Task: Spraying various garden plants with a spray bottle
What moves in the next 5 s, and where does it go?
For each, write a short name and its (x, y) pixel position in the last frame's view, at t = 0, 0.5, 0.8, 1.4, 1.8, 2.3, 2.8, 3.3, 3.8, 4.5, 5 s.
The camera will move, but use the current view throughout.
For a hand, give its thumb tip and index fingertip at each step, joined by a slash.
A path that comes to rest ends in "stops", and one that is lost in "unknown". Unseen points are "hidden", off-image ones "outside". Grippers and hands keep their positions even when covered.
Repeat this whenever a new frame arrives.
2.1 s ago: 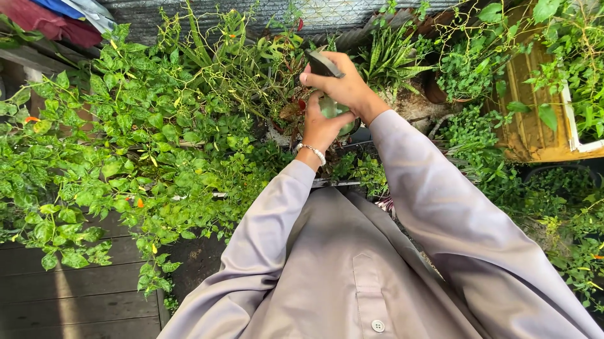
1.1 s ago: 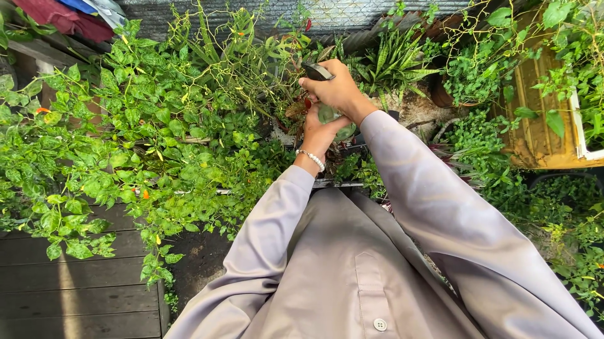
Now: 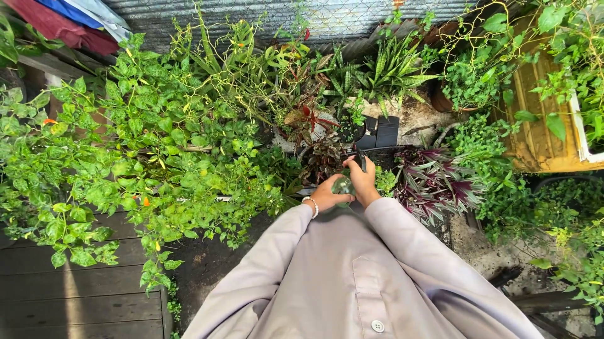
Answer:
green spray bottle with black trigger head: (346, 183) (346, 186) (344, 187) (320, 159) (289, 144) (273, 130) (272, 128) (273, 132) (272, 132) (343, 184) (402, 199)
left hand: (354, 199)/(347, 179) (351, 204)/(344, 184) (350, 204)/(344, 184) (328, 156)/(313, 139) (297, 147)/(289, 139) (279, 130)/(270, 120) (278, 127)/(272, 121) (273, 129)/(272, 122) (271, 129)/(269, 127) (351, 190)/(346, 163) (402, 220)/(403, 195)
right hand: (345, 162)/(345, 161) (345, 166)/(343, 166) (344, 165)/(343, 165) (309, 136)/(312, 134) (276, 120)/(279, 118) (256, 107)/(260, 106) (254, 108)/(258, 108) (255, 110)/(258, 109) (256, 114)/(259, 113) (339, 170)/(338, 162) (415, 179)/(411, 174)

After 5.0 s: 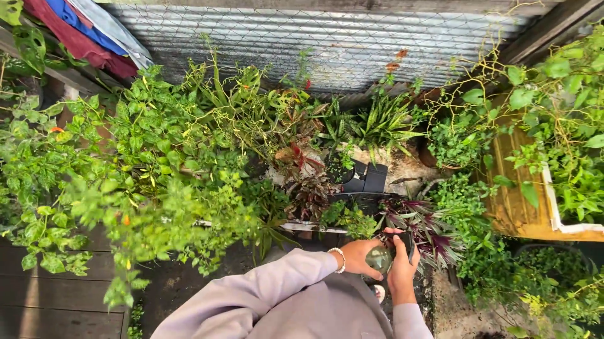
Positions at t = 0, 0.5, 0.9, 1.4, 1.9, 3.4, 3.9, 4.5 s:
green spray bottle with black trigger head: (382, 256) (458, 311) outside outside (603, 327) outside outside outside
left hand: (381, 279)/(384, 252) outside/(458, 299) outside outside outside/(588, 311) outside outside outside
right hand: (396, 238)/(393, 232) (473, 289)/(470, 284) (503, 337)/(507, 333) outside outside outside outside outside

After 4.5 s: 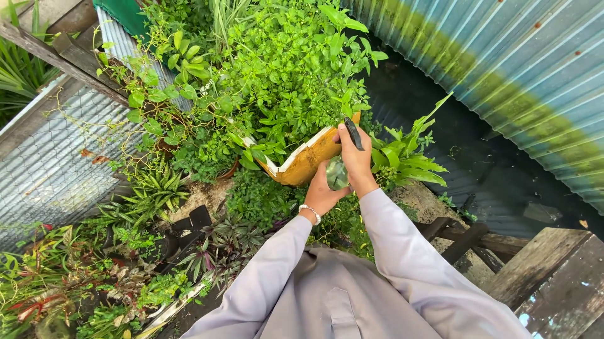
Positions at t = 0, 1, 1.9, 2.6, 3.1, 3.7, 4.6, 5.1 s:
green spray bottle with black trigger head: (340, 168) (321, 166) (285, 170) (266, 172) (261, 143) (257, 113) (282, 90) (293, 90)
left hand: (354, 186)/(336, 163) (337, 184)/(321, 163) (304, 186)/(289, 170) (285, 188)/(272, 174) (279, 165)/(263, 143) (268, 130)/(252, 110) (294, 111)/(276, 90) (302, 112)/(285, 88)
right hand: (341, 125)/(334, 139) (316, 123)/(310, 137) (272, 131)/(269, 143) (252, 135)/(251, 149) (252, 96)/(249, 113) (249, 61)/(248, 74) (279, 36)/(275, 53) (296, 38)/(292, 54)

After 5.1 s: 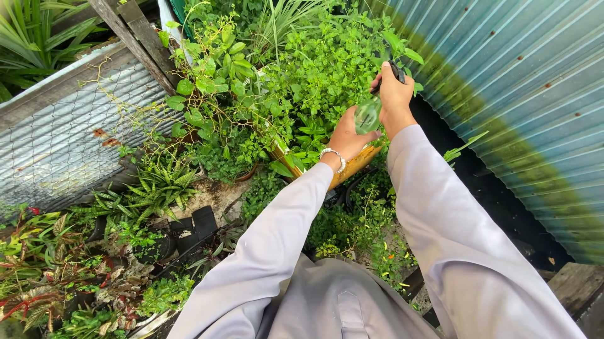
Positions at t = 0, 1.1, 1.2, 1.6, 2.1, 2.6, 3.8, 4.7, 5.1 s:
green spray bottle with black trigger head: (371, 110) (372, 187) (373, 204) (400, 250) (422, 267) (422, 271) (436, 259) (405, 273) (404, 286)
left hand: (381, 133)/(359, 107) (382, 206)/(366, 184) (381, 226)/(366, 202) (402, 267)/(396, 238) (424, 284)/(419, 254) (425, 285)/(421, 257) (441, 277)/(434, 247) (418, 297)/(402, 274) (424, 315)/(401, 284)
right hand: (385, 63)/(379, 78) (384, 149)/(376, 160) (384, 169)/(376, 179) (428, 234)/(416, 236) (447, 254)/(434, 253) (446, 259)/(434, 259) (461, 244)/(448, 245) (415, 251)/(407, 256) (408, 259)/(405, 270)

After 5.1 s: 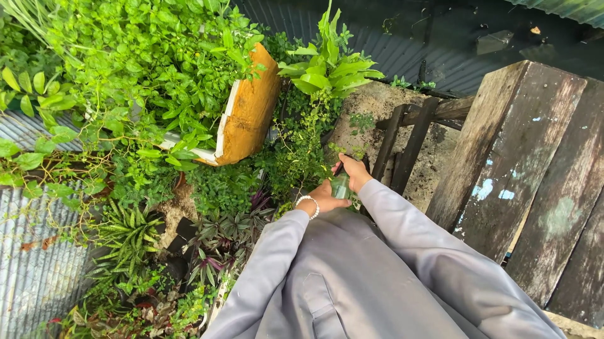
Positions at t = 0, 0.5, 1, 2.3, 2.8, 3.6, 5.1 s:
green spray bottle with black trigger head: (342, 184) (350, 204) (340, 223) outside outside outside outside
left hand: (352, 206)/(330, 188) (368, 227)/(343, 213) (355, 251)/(337, 219) outside outside outside outside
right hand: (340, 155)/(348, 164) (336, 178)/(335, 189) (331, 186)/(326, 200) outside outside outside outside

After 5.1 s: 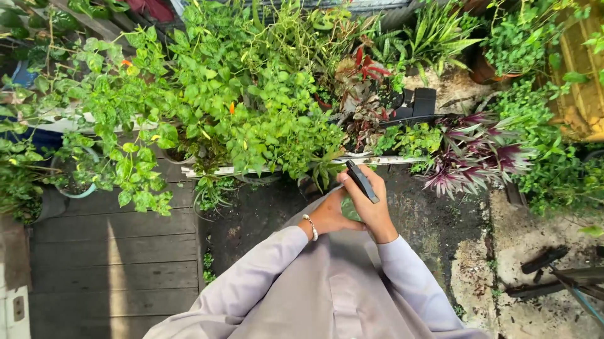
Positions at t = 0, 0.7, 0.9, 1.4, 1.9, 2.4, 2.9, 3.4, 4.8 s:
green spray bottle with black trigger head: (354, 202) (314, 222) (307, 224) (285, 212) (293, 197) (304, 185) (299, 182) (287, 182) (262, 192)
left hand: (366, 228)/(362, 195) (331, 247)/(328, 220) (321, 248)/(318, 214) (299, 235)/(293, 198) (308, 218)/(300, 189) (318, 206)/(308, 180) (313, 202)/(304, 173) (303, 200)/(294, 172) (264, 208)/(262, 193)
right hand: (340, 172)/(339, 179) (299, 195)/(299, 204) (295, 196)/(293, 203) (283, 177)/(279, 192) (280, 163)/(283, 170) (286, 155)/(307, 150) (277, 143)/(317, 151) (264, 148)/(299, 143) (253, 171)/(257, 175)

